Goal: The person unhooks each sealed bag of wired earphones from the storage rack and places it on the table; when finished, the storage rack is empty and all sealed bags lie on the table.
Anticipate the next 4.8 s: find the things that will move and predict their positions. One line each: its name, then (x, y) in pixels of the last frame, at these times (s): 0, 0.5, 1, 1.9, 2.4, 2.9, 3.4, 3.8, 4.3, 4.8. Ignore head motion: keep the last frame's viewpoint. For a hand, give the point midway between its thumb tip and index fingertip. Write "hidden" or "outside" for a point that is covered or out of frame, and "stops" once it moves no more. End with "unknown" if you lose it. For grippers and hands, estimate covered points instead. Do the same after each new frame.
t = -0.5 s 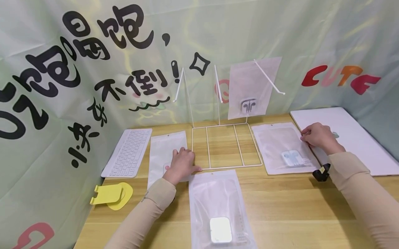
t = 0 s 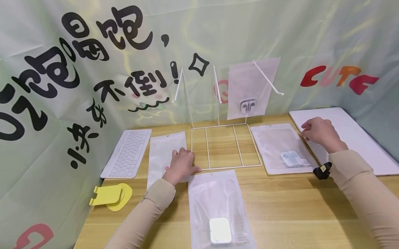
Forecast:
sealed white bag of dark wired earphones: (251, 89) (251, 89) (251, 89) (251, 89) (252, 90) (254, 92) (255, 96) (257, 99) (262, 107) (267, 115)
right hand: (307, 132) (287, 114) (279, 98) (268, 93) (270, 95) (272, 96) (271, 100) (272, 107) (277, 115) (284, 125)

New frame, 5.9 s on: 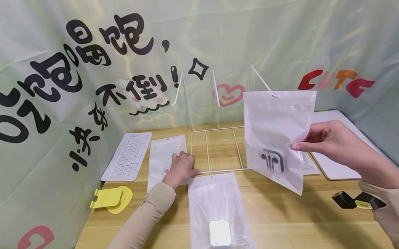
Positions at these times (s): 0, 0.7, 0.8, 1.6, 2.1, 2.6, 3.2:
sealed white bag of dark wired earphones: (277, 139) (282, 164) (284, 172) (282, 207) (282, 217) (283, 221) hidden
right hand: (299, 148) (310, 172) (311, 178) (307, 202) (308, 215) (310, 217) unknown

